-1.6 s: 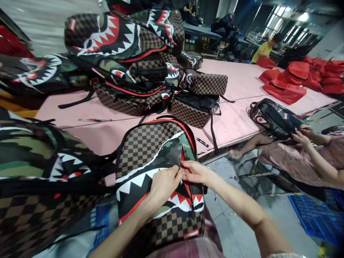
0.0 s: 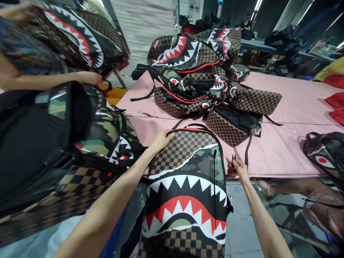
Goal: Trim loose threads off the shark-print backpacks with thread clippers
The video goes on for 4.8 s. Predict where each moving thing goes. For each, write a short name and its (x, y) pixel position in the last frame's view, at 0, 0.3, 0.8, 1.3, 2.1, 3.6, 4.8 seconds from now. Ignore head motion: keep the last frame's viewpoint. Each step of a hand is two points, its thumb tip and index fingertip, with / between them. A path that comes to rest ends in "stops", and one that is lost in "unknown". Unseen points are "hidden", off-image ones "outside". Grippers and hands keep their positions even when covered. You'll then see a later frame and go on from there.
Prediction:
shark-print checkered backpack: (185, 193) (186, 200) (185, 196) (189, 202) (190, 203) (189, 212) (185, 207)
black thread clippers: (232, 163) (245, 140) outside outside hidden (199, 174) (259, 180)
left hand: (174, 133)/(173, 129) (173, 148)/(173, 142) (145, 251)/outside unknown
right hand: (232, 158)/(232, 163) (230, 142)/(230, 135) outside outside (199, 136)/(194, 135) (201, 175)/(201, 172) (251, 174)/(246, 171)

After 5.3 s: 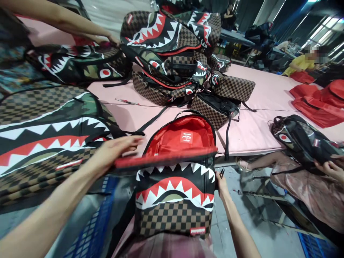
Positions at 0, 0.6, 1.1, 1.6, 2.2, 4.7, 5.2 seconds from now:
shark-print checkered backpack: (177, 179) (186, 182) (183, 183) (181, 180) (176, 180) (185, 182) (150, 197)
black thread clippers: (221, 173) (206, 180) (205, 180) (206, 184) hidden hidden hidden
left hand: (139, 143)/(146, 141) (155, 163)/(160, 165) (175, 188)/(169, 172) (173, 188)/(166, 188) (164, 178)/(163, 181) (154, 158)/(149, 166) (182, 155)/(170, 162)
right hand: (215, 170)/(209, 172) (210, 175)/(201, 157) (212, 175)/(201, 161) (216, 182)/(201, 167) (188, 176)/(176, 172) unknown

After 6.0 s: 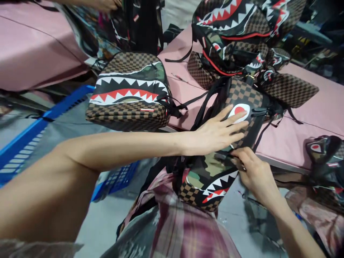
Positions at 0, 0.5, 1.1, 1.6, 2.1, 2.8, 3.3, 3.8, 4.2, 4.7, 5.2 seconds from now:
shark-print checkered backpack: (223, 147) (215, 142) (216, 145) (219, 144) (222, 143) (206, 136) (198, 145) (213, 152) (215, 152) (214, 148) (220, 147)
black thread clippers: (240, 165) (227, 171) hidden hidden hidden (240, 170) (222, 182) (201, 197) (229, 159) (224, 156) (225, 178)
left hand: (228, 139)/(242, 136) (222, 142)/(239, 134) (201, 168)/(203, 163) (198, 171)/(196, 176) (205, 167)/(205, 170) (197, 146)/(204, 144) unknown
right hand: (241, 164)/(230, 156) (216, 168)/(214, 170) (228, 175)/(219, 171) (218, 181)/(214, 183) (228, 179)/(219, 177) (235, 161)/(230, 156) (241, 156)/(232, 154) (210, 189)/(196, 177) (234, 155)/(225, 148) (219, 157)/(220, 156) (225, 171)/(219, 169)

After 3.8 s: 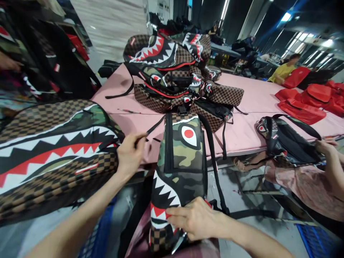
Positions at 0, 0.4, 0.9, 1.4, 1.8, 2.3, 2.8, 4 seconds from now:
shark-print checkered backpack: (180, 179) (181, 179) (180, 175) (181, 174) (182, 173) (184, 169) (187, 165) (194, 127)
black thread clippers: (180, 242) (196, 180) (191, 179) (195, 204) (196, 208) (196, 214) (196, 221) (214, 172)
left hand: (157, 140)/(162, 134) (188, 163)/(202, 145) (188, 161)/(205, 148) (176, 190)/(173, 196) (181, 196)/(180, 199) (177, 202)/(164, 197) (184, 194)/(181, 204) (175, 145)/(177, 140)
right hand: (187, 224)/(169, 220) (198, 174)/(190, 169) (186, 183)/(188, 180) (194, 196)/(187, 198) (182, 209)/(180, 212) (182, 210)/(178, 208) (196, 207)/(189, 199) (210, 165)/(212, 154)

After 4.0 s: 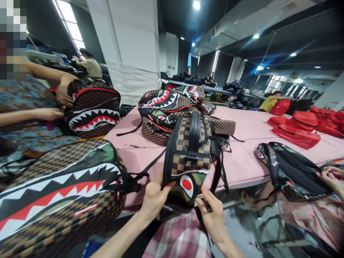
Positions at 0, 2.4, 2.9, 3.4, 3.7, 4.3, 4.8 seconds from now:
shark-print checkered backpack: (189, 161) (184, 165) (198, 176) (201, 182) (200, 182) (192, 186) (179, 174)
black thread clippers: (207, 206) (218, 138) (225, 215) (228, 222) (234, 224) (214, 155) (202, 114)
left hand: (173, 178)/(175, 173) (204, 174)/(199, 156) unknown
right hand: (204, 198)/(204, 186) (221, 141)/(218, 141) (213, 194)/(223, 176) (219, 203)/(218, 188) (223, 206)/(221, 191) (192, 141)/(183, 141) (188, 133)/(176, 130)

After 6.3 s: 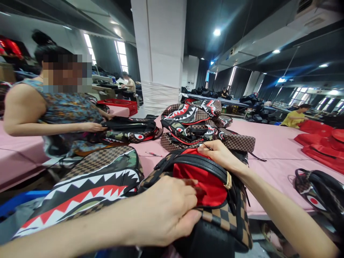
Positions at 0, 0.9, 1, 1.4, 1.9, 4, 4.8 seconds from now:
shark-print checkered backpack: (199, 204) (201, 189) (199, 187) (203, 186) (202, 184) (185, 243) (184, 229)
black thread clippers: (223, 154) (244, 172) (241, 174) (236, 177) (238, 180) (260, 158) (207, 210)
left hand: (197, 213)/(187, 218) (219, 142)/(204, 151) (219, 141)/(205, 149) (218, 141)/(215, 145) (237, 167)/(232, 168) (199, 149)/(210, 152) (181, 195)/(189, 203)
right hand: (198, 148)/(206, 157) (231, 174)/(231, 179) (226, 175)/(225, 177) (222, 180)/(224, 183) (225, 182)/(233, 187) (235, 158)/(235, 161) (199, 207)/(201, 213)

